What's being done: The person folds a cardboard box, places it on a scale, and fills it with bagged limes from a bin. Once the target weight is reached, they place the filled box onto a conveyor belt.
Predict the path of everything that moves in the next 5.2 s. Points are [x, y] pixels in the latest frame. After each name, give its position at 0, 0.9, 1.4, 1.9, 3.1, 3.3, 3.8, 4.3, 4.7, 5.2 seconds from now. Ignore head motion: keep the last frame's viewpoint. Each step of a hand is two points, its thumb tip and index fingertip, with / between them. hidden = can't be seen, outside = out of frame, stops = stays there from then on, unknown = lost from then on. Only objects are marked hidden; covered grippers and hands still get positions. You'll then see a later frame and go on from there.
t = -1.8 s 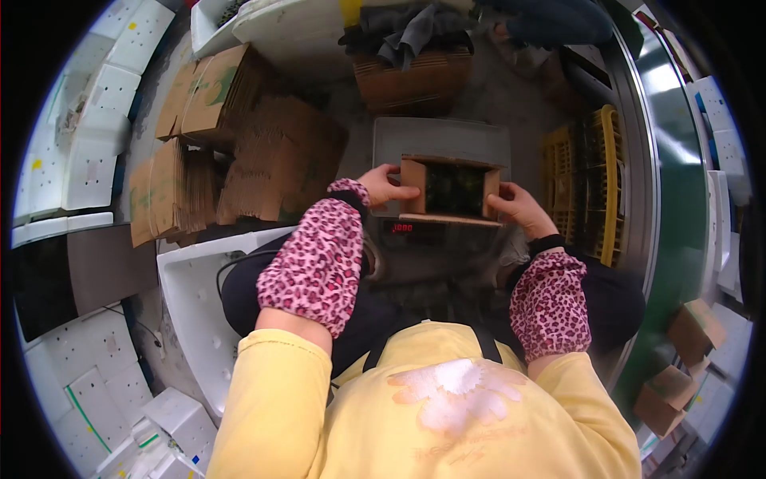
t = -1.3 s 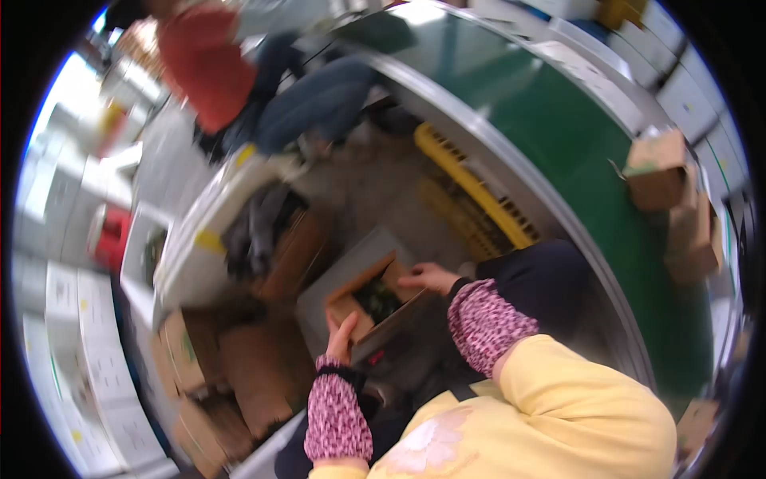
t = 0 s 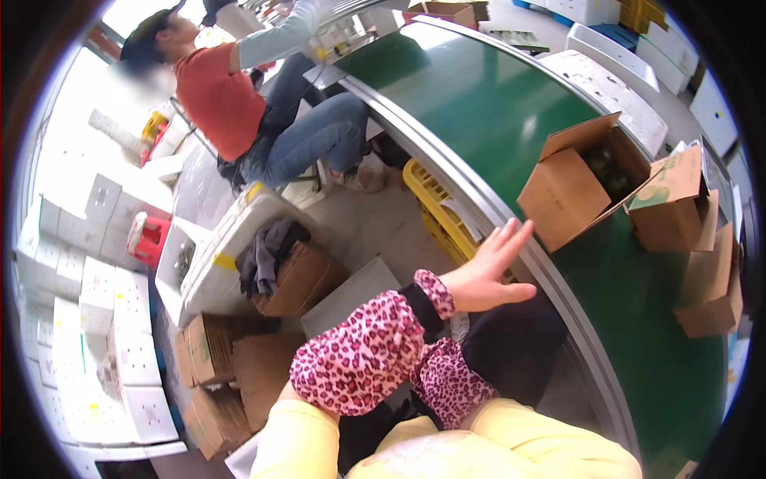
brown cardboard box: hidden hidden hidden hidden [313, 337] [330, 343] [323, 348] [328, 342] [343, 341] [338, 344]
left hand: [529, 291]/[526, 225] [248, 354]/[246, 360] [287, 377]/[260, 372] [280, 379]/[265, 375] [319, 357]/[324, 355] [318, 359]/[315, 352] [299, 348]/[269, 330] [315, 354]/[309, 345] [304, 355]/[283, 331] [327, 335]/[286, 328]
right hand: [378, 320]/[380, 316] [388, 333]/[392, 334] [389, 336]/[393, 335] [380, 340]/[384, 338] [323, 368]/[328, 358] [325, 355]/[332, 350] [329, 360]/[323, 351] [316, 376]/[304, 349] [311, 342]/[306, 330] [303, 354]/[296, 327]

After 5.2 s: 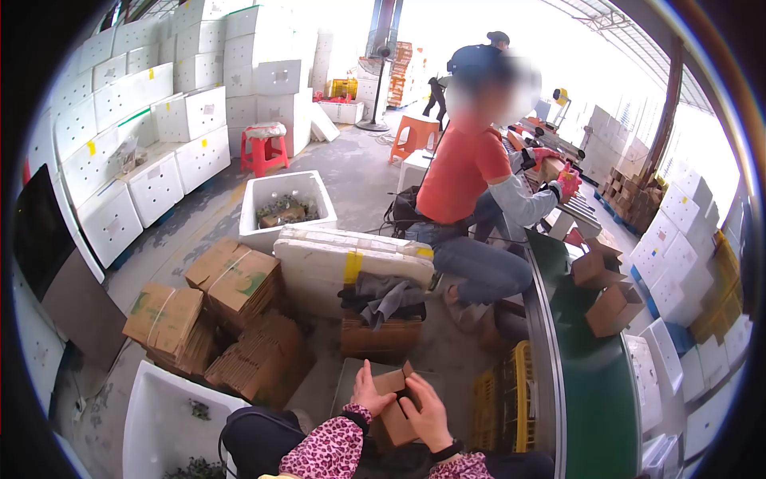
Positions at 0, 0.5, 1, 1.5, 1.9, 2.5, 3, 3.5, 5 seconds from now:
brown cardboard box: [394, 407] [395, 404] [415, 388] [390, 395] [389, 403] [394, 405] stops
left hand: [394, 395]/[364, 361] [386, 391]/[358, 366] [396, 386]/[381, 361] [391, 405]/[395, 397] [392, 421]/[399, 417] [409, 403]/[405, 398] [271, 368]/[276, 381] outside/[181, 478] [217, 472]/[200, 448]
right hand: [404, 399]/[414, 377] [387, 427]/[414, 394] [436, 408]/[440, 400] [386, 423]/[373, 422] [430, 401]/[428, 394] [422, 406]/[434, 384] [418, 406]/[429, 385] [421, 404]/[430, 385] [426, 407]/[434, 389]

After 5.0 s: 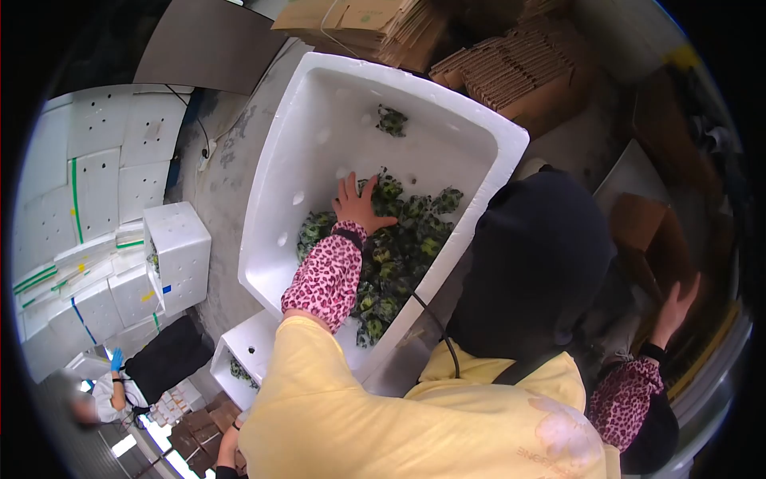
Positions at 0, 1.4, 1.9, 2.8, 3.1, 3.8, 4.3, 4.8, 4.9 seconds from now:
handful of bagged limes: [373, 198] [386, 121] [714, 284] hidden hidden hidden hidden hidden hidden
handful of bagged limes: hidden hidden hidden hidden [371, 213] [395, 192] [618, 104] [706, 310] hidden
single bagged lime: hidden hidden hidden hidden hidden hidden [434, 97] [640, 323] [640, 323]
left hand: [390, 220]/[376, 181] [375, 105]/[357, 68] [713, 295]/[732, 260] [392, 253]/[366, 207] [390, 227]/[384, 204] [401, 182]/[392, 167] [585, 9]/[563, 0] [741, 263]/[726, 215] unknown

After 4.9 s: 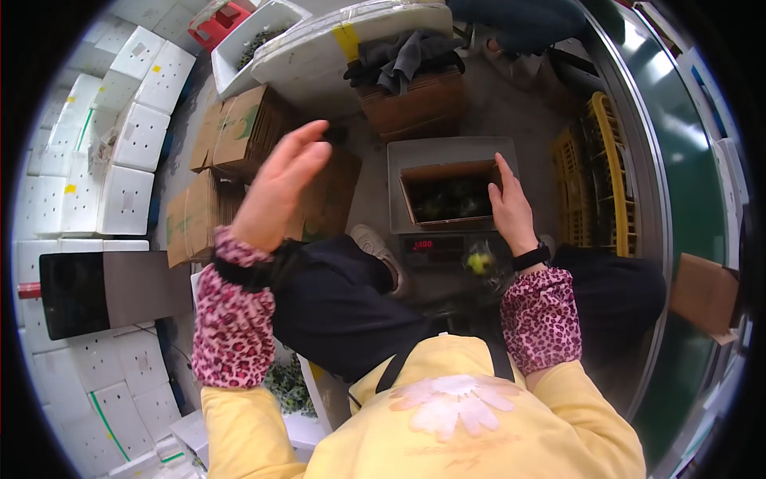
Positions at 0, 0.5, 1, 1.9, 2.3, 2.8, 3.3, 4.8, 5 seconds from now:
handful of bagged limes: hidden hidden hidden hidden [307, 308] [194, 320] [450, 208] hidden hidden
single bagged lime: hidden hidden hidden hidden hidden hidden hidden [427, 188] [418, 143]
left hand: [317, 143]/[327, 125] [242, 282]/[249, 272] [302, 304]/[304, 300] [299, 328]/[277, 330] [320, 312]/[308, 308] [185, 330]/[179, 318] [432, 253]/[420, 205] [399, 206]/[367, 162] [362, 177]/[341, 158]
right hand: [493, 186]/[501, 156] [524, 212]/[521, 216] [463, 280]/[463, 276] [458, 241]/[452, 219] [435, 239]/[428, 220] [483, 206]/[480, 187] [540, 199]/[540, 182] [436, 187]/[435, 183] [465, 142]/[460, 127]

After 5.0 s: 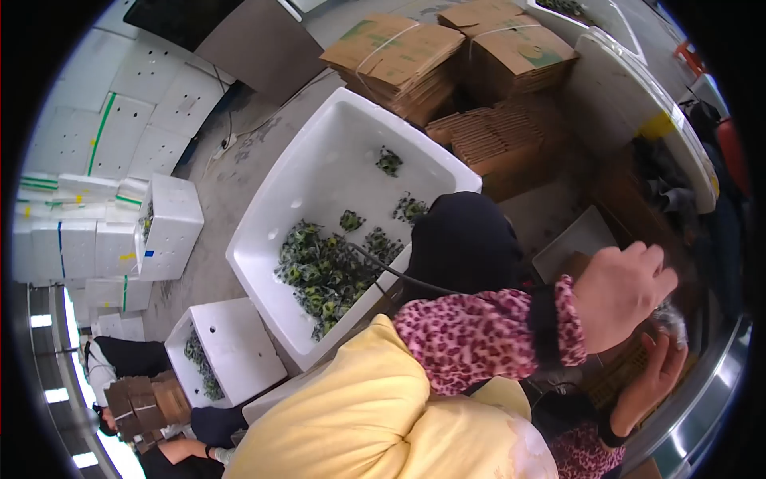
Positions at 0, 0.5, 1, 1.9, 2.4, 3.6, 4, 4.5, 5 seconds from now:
brown cardboard box: [583, 311] [583, 311] [583, 311] [583, 311] [583, 311] [593, 320] [590, 318] [595, 319] [600, 324]
single bagged lime: [668, 323] [347, 173] [365, 167] hidden hidden hidden hidden hidden hidden
clear bag of limes: [410, 210] [410, 210] [414, 229] [617, 238] [671, 441] hidden hidden hidden hidden
left hand: [646, 304]/[659, 283] [334, 172]/[332, 179] [416, 228]/[411, 217] [583, 249]/[601, 178] [656, 452]/[687, 398] [583, 298]/[600, 266] [579, 293]/[599, 271] [581, 288]/[603, 270] [589, 282]/[585, 258]
right hand: [666, 341]/[670, 325] [619, 341]/[618, 328] [608, 334]/[606, 323] [627, 370]/[630, 359] [647, 440]/[655, 430] [586, 314]/[583, 306] [599, 341]/[600, 341] [591, 338]/[592, 338] [629, 359]/[631, 353]

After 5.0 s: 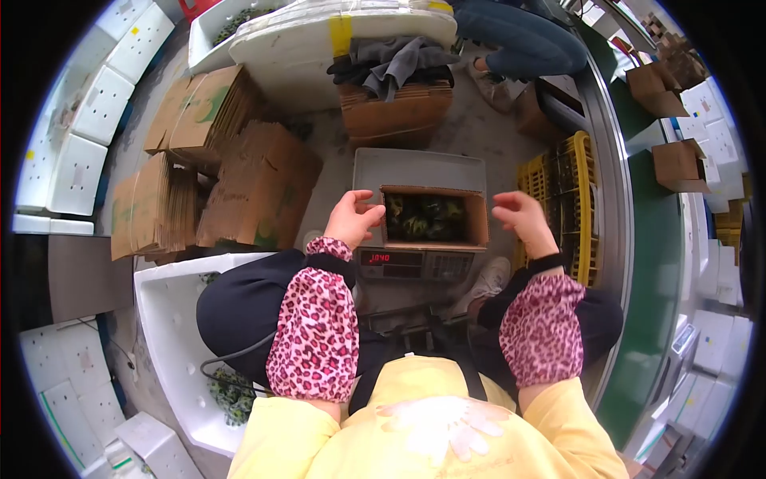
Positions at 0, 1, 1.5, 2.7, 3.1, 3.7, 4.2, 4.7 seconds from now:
brown cardboard box: [433, 218] [451, 199] [643, 184] [663, 251] stops
flattened cardboard box: hidden hidden hidden hidden [267, 179] [403, 228] [434, 240] [421, 234]
left hand: [380, 208]/[365, 194] [409, 198]/[405, 199] [633, 159]/[614, 172] [273, 184]/[252, 170] [252, 180]/[239, 169] [395, 216]/[381, 191] [428, 224]/[412, 200] [413, 203]/[394, 150]
right hand: [496, 207]/[495, 199] [504, 204]/[482, 210] [505, 196]/[487, 205] [453, 217]/[446, 230] [438, 215]/[435, 225] [395, 218]/[399, 190] [434, 244]/[432, 217] [423, 277]/[436, 262]

